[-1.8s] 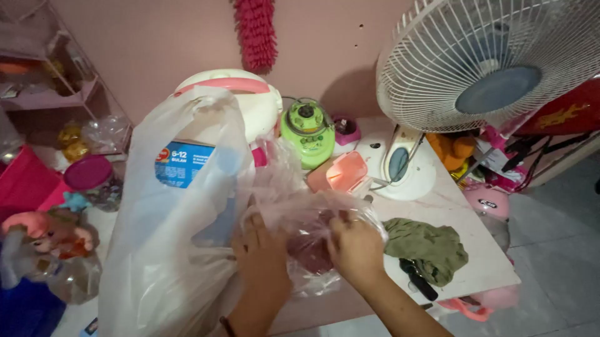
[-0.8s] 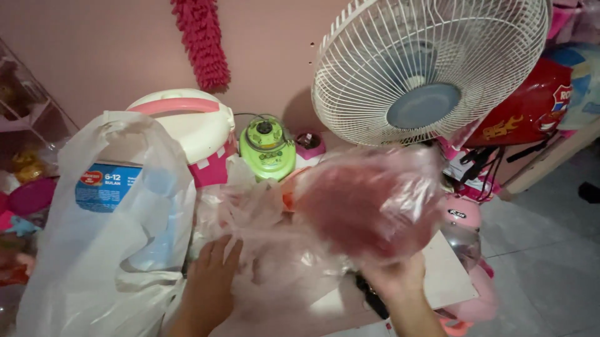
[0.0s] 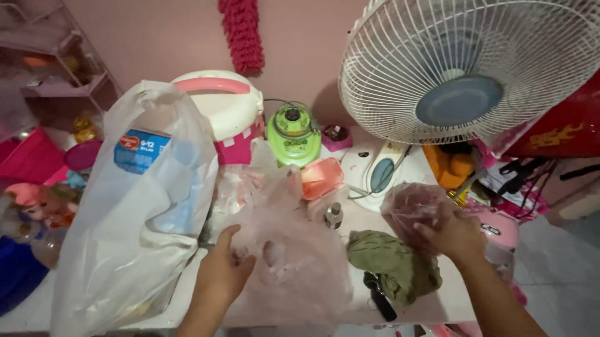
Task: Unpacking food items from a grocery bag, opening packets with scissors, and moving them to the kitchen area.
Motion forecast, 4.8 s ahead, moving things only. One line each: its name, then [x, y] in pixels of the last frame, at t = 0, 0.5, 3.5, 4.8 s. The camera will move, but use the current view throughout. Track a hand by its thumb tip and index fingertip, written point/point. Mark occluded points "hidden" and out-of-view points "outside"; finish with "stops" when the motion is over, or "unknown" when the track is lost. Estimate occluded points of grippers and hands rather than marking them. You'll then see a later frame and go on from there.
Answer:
clear bag of dark red food: [415, 213] [429, 212] stops
thin pinkish plastic bag: [291, 262] [304, 259] [313, 228] [350, 142]
left hand: [252, 261]/[237, 228] [246, 250]/[248, 220] [294, 249]/[279, 222] [304, 188]/[298, 173]
right hand: [418, 230]/[442, 199] [361, 216]/[355, 208] [374, 219]/[377, 209] [320, 186]/[330, 159]

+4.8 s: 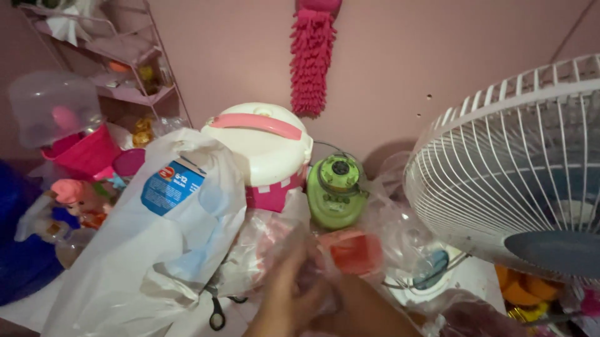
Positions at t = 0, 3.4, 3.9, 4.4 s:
bag of pale sugar: hidden [80, 293] [251, 305] [286, 297]
right hand: [346, 269]/[366, 239] [106, 307]/[138, 276] outside/[271, 330] [280, 327]/[309, 306]

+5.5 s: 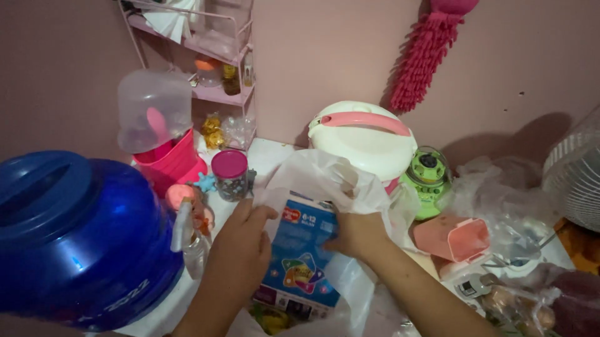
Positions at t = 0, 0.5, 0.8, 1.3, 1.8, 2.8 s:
white plastic grocery bag: [323, 220] [304, 203] [318, 226] [318, 232] [325, 227] [289, 198]
blue baby formula box: [302, 257] [356, 275] [386, 286] [434, 301] [461, 279] hidden
red snack packet: hidden [321, 202] [321, 202] [321, 202] [321, 213] [324, 220]
left hand: [262, 237]/[272, 216] [246, 212]/[258, 198] [268, 225]/[269, 205] [261, 232]/[280, 199] [272, 239]/[294, 205] [269, 246]/[280, 221]

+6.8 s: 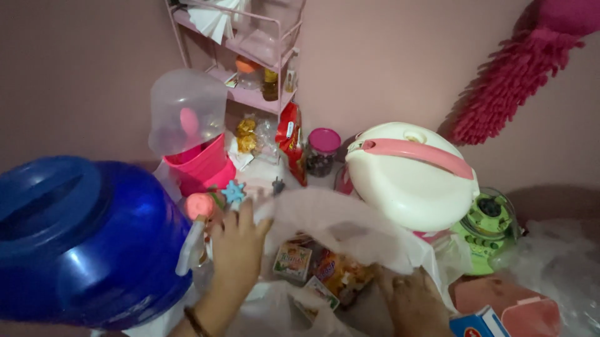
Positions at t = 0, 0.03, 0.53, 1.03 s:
white plastic grocery bag: [337, 257] [338, 255] [349, 254] [340, 255]
left hand: [260, 234]/[267, 221] [257, 228]/[265, 215] [288, 241]/[298, 223] [272, 329]/[271, 313]
right hand: outside/[368, 305] outside/[368, 305] [332, 280]/[320, 249] outside/[295, 314]

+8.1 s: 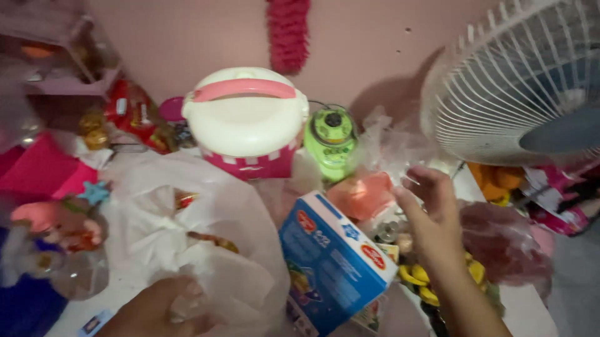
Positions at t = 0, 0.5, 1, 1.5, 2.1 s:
white plastic grocery bag: [192, 239] [176, 262] [185, 260] [153, 258] [182, 236]
orange snack packet: [216, 242] [216, 242] [218, 262] [228, 254] [225, 250]
left hand: [208, 311]/[211, 291] [168, 315]/[144, 302] outside [133, 308]/[101, 263] [100, 270]/[98, 229]
right hand: [399, 195]/[414, 173] [180, 249]/[178, 237] [213, 286]/[219, 247] [222, 272]/[212, 232] [211, 254]/[214, 219]

